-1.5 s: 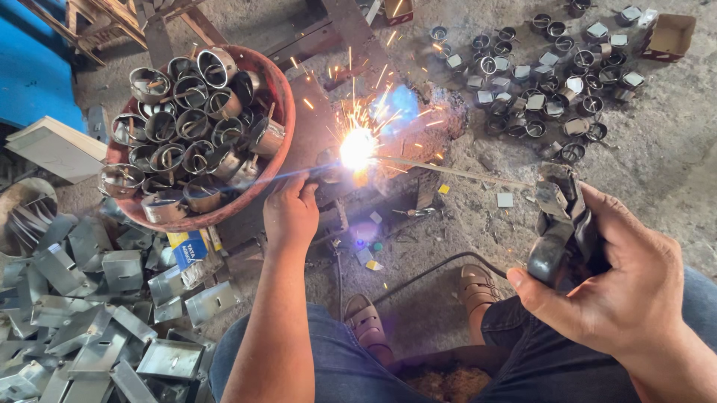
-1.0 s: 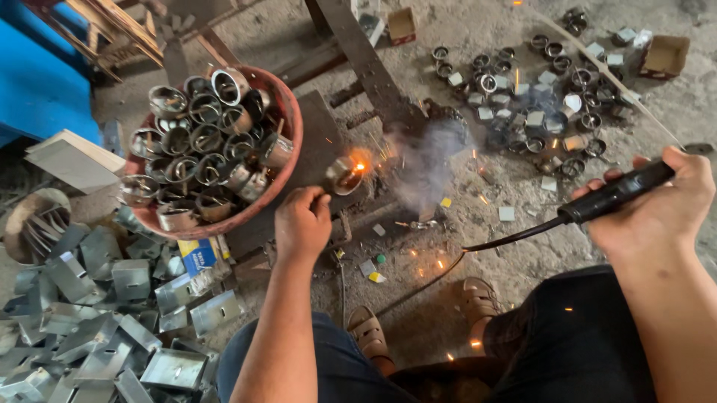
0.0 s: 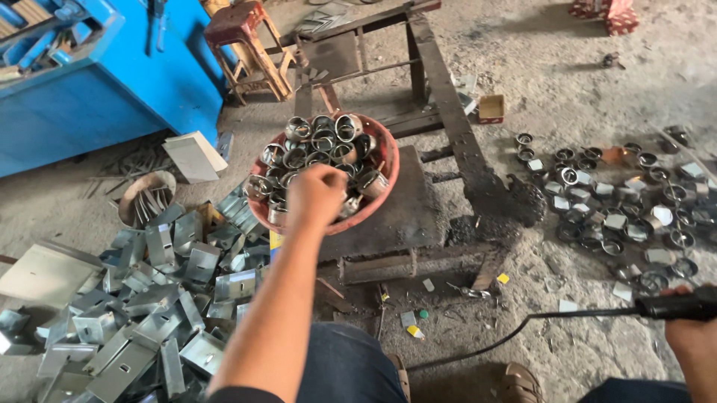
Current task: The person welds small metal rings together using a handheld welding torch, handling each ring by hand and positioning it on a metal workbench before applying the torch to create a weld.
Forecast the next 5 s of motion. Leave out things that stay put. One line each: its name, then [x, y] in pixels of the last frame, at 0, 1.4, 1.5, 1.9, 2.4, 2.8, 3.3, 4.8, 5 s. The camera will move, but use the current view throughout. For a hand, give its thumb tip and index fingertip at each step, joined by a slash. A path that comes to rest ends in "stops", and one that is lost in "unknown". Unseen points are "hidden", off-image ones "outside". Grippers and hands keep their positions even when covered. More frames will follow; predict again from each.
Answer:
black welding electrode holder with rod: [680, 306] [684, 317] [682, 310] outside outside outside stops
metal ring with pin: [298, 129] [285, 111] [284, 109] [354, 224] [428, 335] outside outside outside outside
left hand: [341, 178]/[341, 178] [298, 125]/[293, 119] [299, 124]/[293, 117] [368, 246]/[359, 235] [434, 360]/[431, 337] outside outside outside/[465, 356] outside/[469, 357]
right hand: [703, 291]/[702, 291] outside/[699, 284] [712, 279]/[690, 279] outside outside outside/[579, 375] outside/[532, 390] outside outside/[574, 400]

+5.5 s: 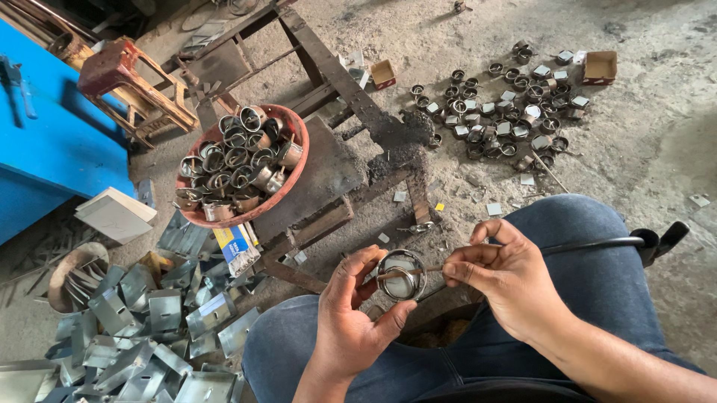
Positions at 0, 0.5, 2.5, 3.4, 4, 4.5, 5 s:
black welding electrode holder with rod: [658, 243] [658, 243] [684, 231] [456, 223] [453, 232] [452, 233] [459, 223]
metal ring with pin: [400, 275] [415, 279] [345, 190] [342, 193] stops
left hand: [412, 304]/[375, 249] [392, 284]/[379, 254] [332, 202]/[326, 200] [331, 205]/[325, 204] [327, 205]/[327, 196] [327, 207]/[326, 202] [329, 204]/[324, 201]
right hand: [457, 260]/[471, 246] [454, 269]/[470, 257] [645, 208]/[689, 186] [458, 277]/[500, 199] [456, 281]/[495, 207] [456, 281]/[492, 207] [458, 278]/[502, 202]

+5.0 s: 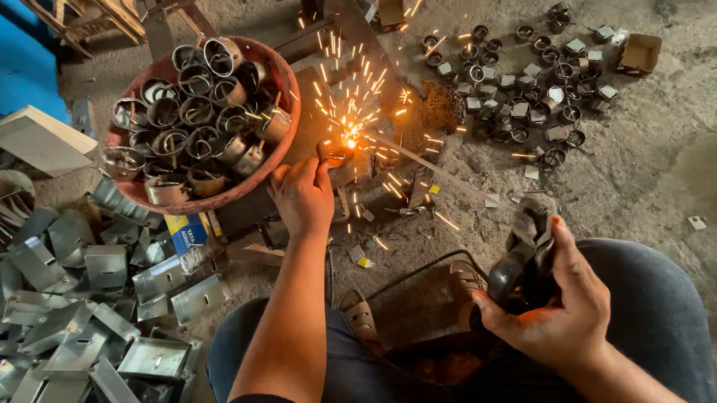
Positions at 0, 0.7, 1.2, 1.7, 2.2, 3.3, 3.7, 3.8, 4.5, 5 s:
black welding electrode holder with rod: [523, 260] [513, 255] [569, 170] [561, 157] [552, 166] [514, 159] [503, 154] [504, 155] [511, 155] [525, 164]
metal ring with pin: [334, 150] [338, 157] [340, 147] [345, 170] [497, 64] hidden hidden hidden hidden hidden
metal ring with pin: [222, 56] [222, 56] [222, 56] [222, 56] [222, 56] [294, 122] [323, 165] [322, 168] [328, 142] [325, 136]
left hand: [324, 167]/[317, 161] [321, 171]/[319, 165] [325, 169]/[321, 160] [331, 161]/[338, 156] [306, 71]/[301, 68] [281, 140]/[285, 129] [308, 176]/[311, 161] [306, 179]/[301, 166] [318, 153]/[311, 151] [305, 157]/[307, 151]
right hand: [481, 296]/[558, 217] [476, 296]/[544, 216] [565, 158]/[578, 145] [578, 121]/[567, 131] [583, 132]/[574, 145] [532, 128]/[523, 139] [507, 133]/[507, 132] [509, 133]/[510, 131] [486, 170]/[507, 139] [489, 186]/[523, 132]

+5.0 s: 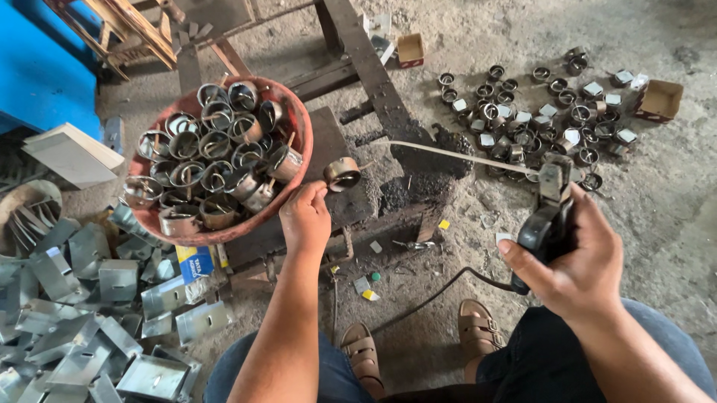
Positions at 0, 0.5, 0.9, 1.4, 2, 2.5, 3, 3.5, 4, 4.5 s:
black welding electrode holder with rod: [543, 224] [544, 233] [543, 236] [539, 231] [566, 214] [579, 215] [591, 203] [553, 202] [555, 196] [554, 207]
metal ring with pin: [342, 174] [344, 173] [345, 176] [341, 170] [344, 171] [348, 182] [467, 124] hidden hidden hidden
metal ring with pin: [285, 163] [285, 163] [285, 163] [285, 163] [285, 163] [285, 163] [285, 163] [285, 163] [284, 160] [345, 199]
left hand: [321, 190]/[323, 185] [318, 192]/[324, 181] [315, 194]/[325, 181] [317, 191]/[324, 180] [321, 190]/[323, 182] [335, 191]/[330, 196] [418, 152]/[402, 147] [275, 200]/[265, 199] [274, 182]/[273, 183] [329, 216]/[327, 217]
right hand: [505, 243]/[543, 190] [503, 263]/[545, 197] [503, 264]/[540, 198] [500, 261]/[537, 194] [523, 233]/[551, 186] [599, 179]/[590, 181] [633, 178]/[611, 187] [584, 171]/[581, 174] [572, 167]/[565, 165] [562, 178]/[562, 181]

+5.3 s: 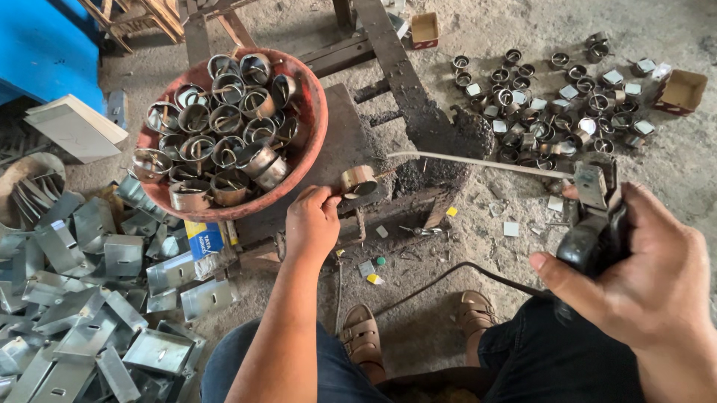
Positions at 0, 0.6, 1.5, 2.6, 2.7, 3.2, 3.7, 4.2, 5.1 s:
black welding electrode holder with rod: [592, 222] [580, 236] [576, 234] [579, 233] [578, 233] [611, 210] [617, 231] [584, 259] [576, 258]
right hand: [537, 251]/[576, 198] [531, 270]/[569, 217] [531, 272]/[560, 216] [531, 274]/[570, 222] [531, 274]/[569, 218] [587, 207]/[584, 184] [553, 254]/[588, 213] [534, 296]/[573, 235] [528, 292]/[563, 242]

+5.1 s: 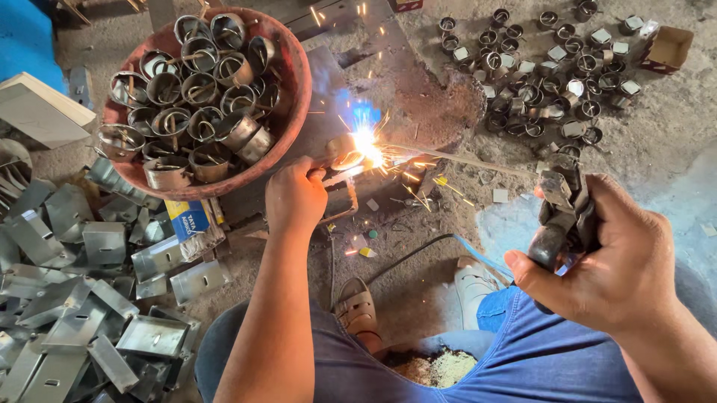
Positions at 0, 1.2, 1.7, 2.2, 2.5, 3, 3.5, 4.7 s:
black welding electrode holder with rod: [562, 215] [557, 212] [562, 215] [596, 158] [592, 158] [572, 166] [551, 166] [573, 146]
metal ring with pin: [344, 151] [341, 154] [345, 154] [343, 150] [371, 237] [506, 35] [506, 35] hidden
metal ring with pin: [119, 141] [119, 141] [119, 141] [119, 141] [119, 141] [119, 141] [129, 157] [346, 165]
left hand: [318, 172]/[317, 171] [317, 174]/[316, 168] [319, 174]/[320, 168] [320, 171]/[314, 176] [356, 219]/[353, 220] [351, 127]/[344, 117] [142, 161]/[115, 144] [360, 185]/[340, 177]
right hand: [514, 254]/[549, 199] [517, 253]/[539, 196] [517, 252]/[545, 200] [628, 112]/[618, 120] [635, 107]/[625, 110] [596, 124]/[590, 129] [575, 125]/[569, 133] [579, 108]/[596, 107]

